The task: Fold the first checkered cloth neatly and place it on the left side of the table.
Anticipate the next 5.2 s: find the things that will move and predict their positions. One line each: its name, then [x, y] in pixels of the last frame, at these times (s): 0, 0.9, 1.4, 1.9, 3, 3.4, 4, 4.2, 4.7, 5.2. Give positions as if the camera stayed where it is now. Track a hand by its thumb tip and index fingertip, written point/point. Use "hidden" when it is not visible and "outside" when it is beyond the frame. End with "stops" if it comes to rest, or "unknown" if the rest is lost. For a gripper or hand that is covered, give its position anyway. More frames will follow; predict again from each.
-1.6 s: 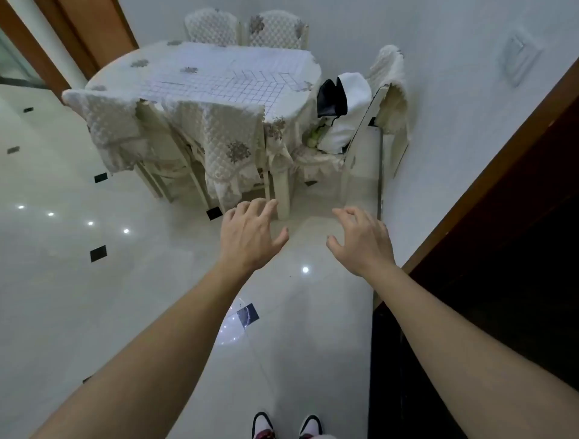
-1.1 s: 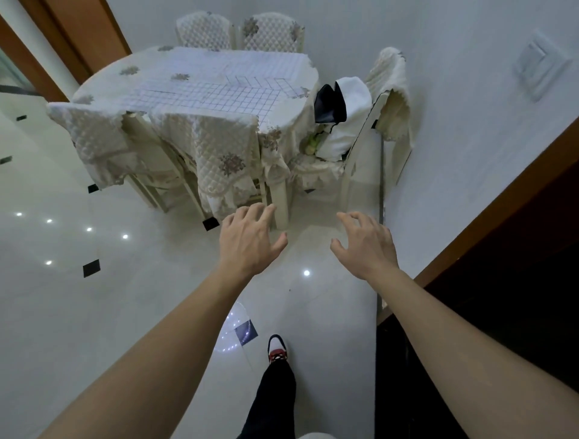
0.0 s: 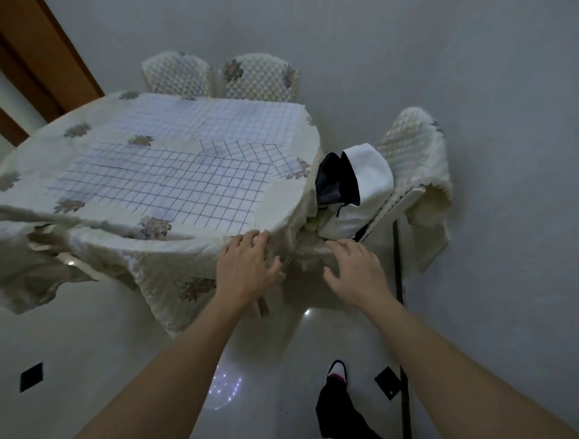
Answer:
white cloth with black grid: [206, 190] [206, 190] [206, 190] [206, 190] [213, 189] [231, 180] [245, 188] [242, 197] [238, 202] [235, 196]
left hand: [277, 259]/[266, 236] [270, 195]/[255, 188] [258, 203]/[242, 197] [259, 210]/[244, 210] [238, 206]/[237, 208] [254, 193]/[254, 205] [215, 197]/[216, 200] [193, 198]/[197, 204] [184, 205]/[184, 211] [242, 200]/[226, 199]
right hand: [326, 269]/[330, 244] [311, 184]/[308, 173] [278, 175]/[269, 168] [270, 186]/[256, 188] [263, 173]/[254, 180] [290, 170]/[279, 175] [256, 150]/[250, 158] [236, 160]/[231, 163] [228, 165]/[220, 163] [249, 176]/[238, 166]

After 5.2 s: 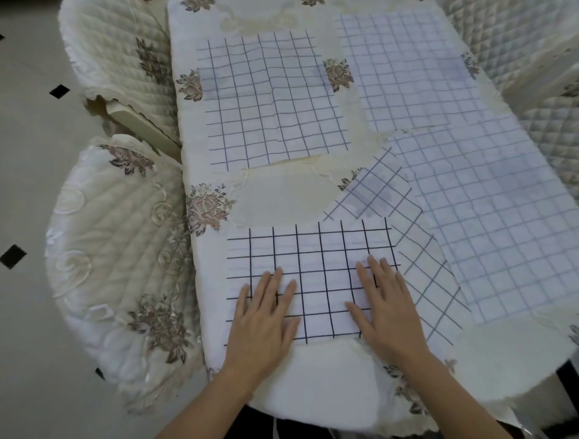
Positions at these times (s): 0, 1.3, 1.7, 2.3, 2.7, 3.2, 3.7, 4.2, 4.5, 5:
white cloth with black grid: [312, 282] [312, 285] [315, 283] [307, 294] [315, 294] [318, 288] [353, 288] [367, 276] [365, 279] [333, 276]
left hand: [295, 317]/[289, 283] [294, 276]/[286, 242] [286, 273]/[278, 237] [348, 266]/[365, 250] [388, 268]/[411, 266] [385, 269]/[413, 267] [431, 258]/[449, 252] [342, 344]/[372, 336] [345, 344]/[370, 336] [341, 339]/[361, 326]
right hand: [351, 302]/[363, 265] [324, 274]/[343, 243] [356, 270]/[377, 239] [403, 310]/[422, 297] [396, 304]/[415, 303] [395, 294]/[406, 298] [439, 288]/[451, 294] [443, 290]/[452, 295] [446, 290]/[452, 294] [390, 297]/[392, 299]

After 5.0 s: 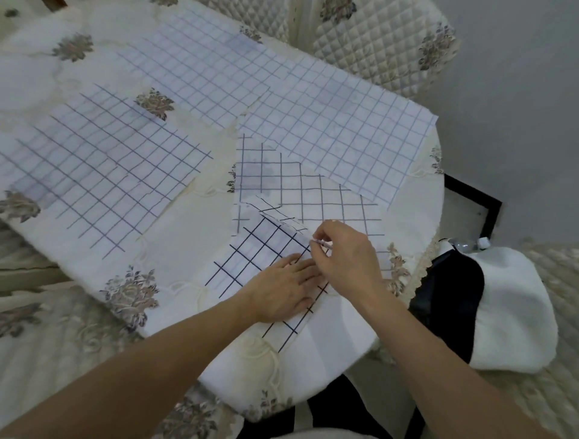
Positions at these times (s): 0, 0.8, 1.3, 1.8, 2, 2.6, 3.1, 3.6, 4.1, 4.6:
white cloth with black grid: [267, 262] [261, 280] [263, 281] [263, 285] [263, 283] [264, 291] [263, 293] [268, 293] [263, 290] [264, 290]
left hand: [312, 298]/[319, 277] [234, 349]/[242, 307] [226, 360]/[230, 313] [226, 361]/[230, 313] [226, 360]/[231, 314] [257, 278]/[260, 252] [277, 278]/[282, 243] [276, 273]/[279, 240] [286, 318]/[287, 276] [275, 346]/[275, 292]
right hand: [314, 242]/[316, 243] [270, 318]/[272, 317] [269, 325]/[270, 326] [259, 328]/[263, 330] [259, 329]/[263, 332] [254, 329]/[258, 332] [253, 293]/[260, 288] [294, 302]/[328, 274] [297, 305]/[331, 277] [292, 304]/[323, 272]

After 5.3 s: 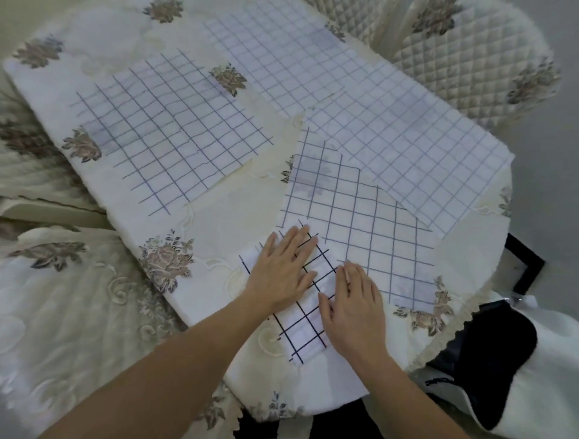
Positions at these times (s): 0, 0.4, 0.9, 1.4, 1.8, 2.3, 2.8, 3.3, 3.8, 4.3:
white cloth with black grid: [300, 291] [307, 286] [302, 283] [296, 289] [297, 270] [292, 255] [290, 249] [294, 264] [296, 278] [292, 280]
left hand: [314, 270]/[311, 236] [312, 266]/[304, 230] [270, 260]/[257, 240] [271, 251]/[258, 234] [272, 233]/[263, 216] [282, 245]/[283, 233] [329, 282]/[329, 251] [327, 283]/[327, 250] [313, 342]/[298, 305] [302, 361]/[290, 322]
right hand: [324, 294]/[344, 271] [296, 255]/[298, 222] [291, 238]/[282, 219] [290, 244]/[288, 231] [288, 225]/[282, 215] [287, 212]/[289, 203] [287, 209]/[289, 202] [293, 225]/[287, 228] [315, 258]/[305, 257] [324, 291]/[312, 277]

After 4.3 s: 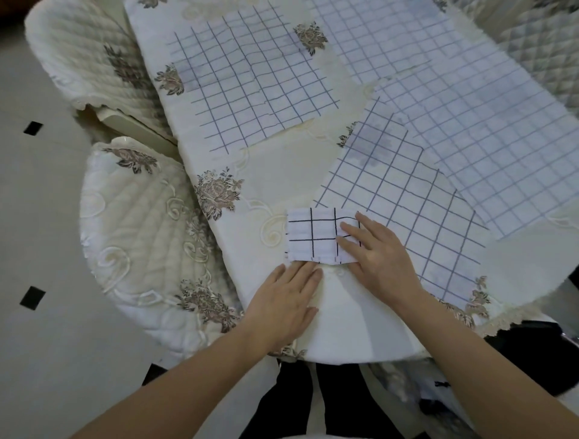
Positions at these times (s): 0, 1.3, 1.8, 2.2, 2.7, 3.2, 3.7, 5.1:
white cloth with black grid: [324, 237] [334, 235] [335, 233] [335, 226] [340, 225] [344, 222] [343, 222] [338, 218]
left hand: [315, 310]/[313, 275] [327, 246]/[327, 214] [329, 246]/[329, 216] [328, 244]/[329, 211] [344, 237]/[340, 204] [344, 231]/[340, 198] [343, 230]/[339, 197] [347, 226]/[337, 192]
right hand: [353, 257]/[345, 240] [368, 212]/[366, 205] [363, 212]/[359, 207] [366, 199]/[366, 201] [365, 197]/[369, 200] [379, 194]/[378, 202] [365, 192]/[367, 203] [364, 182]/[370, 187]

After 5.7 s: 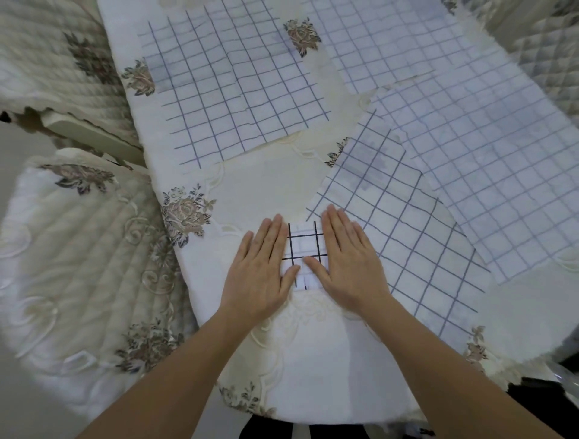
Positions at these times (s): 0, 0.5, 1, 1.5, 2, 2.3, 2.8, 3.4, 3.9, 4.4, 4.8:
white cloth with black grid: [304, 255] [317, 254] [319, 254] [322, 260] [317, 264] [307, 269] [303, 272] [316, 291] [304, 300] [252, 294] [146, 307]
left hand: [295, 263]/[281, 225] [311, 259]/[303, 224] [304, 262]/[292, 223] [307, 238]/[312, 224] [307, 238]/[313, 222] [290, 254]/[288, 252] [289, 256]/[291, 258] [292, 270]/[315, 266] [279, 241]/[269, 269] [229, 234]/[213, 268] [99, 256]/[100, 296]
right hand: [309, 255]/[331, 215] [317, 256]/[340, 214] [329, 257]/[355, 216] [346, 255]/[381, 218] [340, 283]/[336, 304] [331, 279]/[324, 300] [322, 284]/[322, 297] [339, 298]/[331, 289] [357, 298]/[343, 338] [305, 294]/[285, 342] [202, 293]/[194, 344]

